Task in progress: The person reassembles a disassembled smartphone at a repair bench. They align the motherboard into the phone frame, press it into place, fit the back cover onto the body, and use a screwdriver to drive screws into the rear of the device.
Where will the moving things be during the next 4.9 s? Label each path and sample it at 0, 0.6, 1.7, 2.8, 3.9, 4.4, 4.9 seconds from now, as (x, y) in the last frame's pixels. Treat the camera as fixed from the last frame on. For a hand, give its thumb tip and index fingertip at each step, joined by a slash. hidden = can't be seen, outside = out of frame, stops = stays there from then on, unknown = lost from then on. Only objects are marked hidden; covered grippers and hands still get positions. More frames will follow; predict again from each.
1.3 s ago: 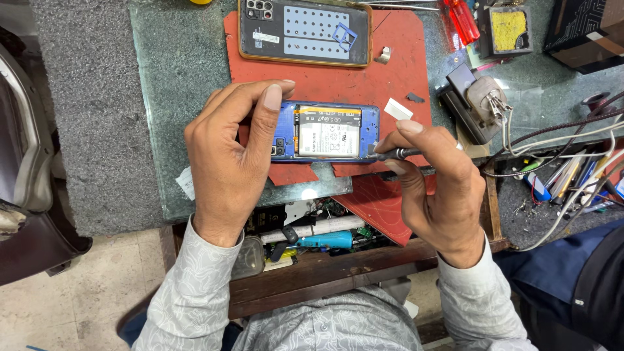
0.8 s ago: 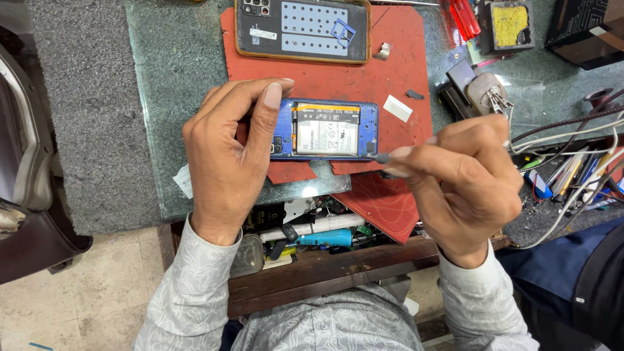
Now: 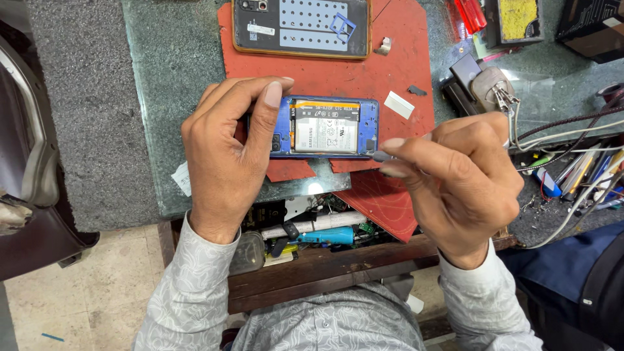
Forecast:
silver precision screwdriver with red cap: (390, 156) (416, 112) (388, 109) (394, 111) (433, 77) (420, 84) (411, 87)
left hand: (280, 89)/(284, 85) (323, 132)/(316, 107) (324, 139)/(314, 134) (309, 134)/(306, 124) (283, 101)/(284, 83) (281, 101)/(285, 85) (285, 103)/(289, 88)
right hand: (388, 162)/(399, 135) (386, 114)/(446, 74) (374, 109)/(417, 75) (385, 110)/(433, 99) (411, 73)/(466, 33) (396, 79)/(445, 41) (401, 86)/(419, 48)

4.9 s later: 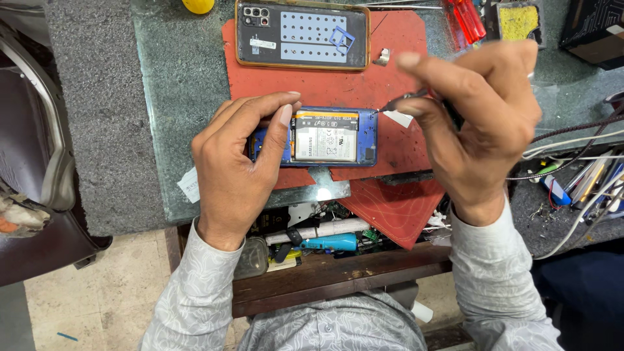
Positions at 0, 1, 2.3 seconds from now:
silver precision screwdriver with red cap: (409, 98) (403, 99) (380, 125)
left hand: (288, 114)/(291, 99) (289, 113)/(293, 101) (320, 146)/(315, 137)
right hand: (400, 96)/(415, 60) (398, 89)/(403, 62) (351, 134)/(402, 91)

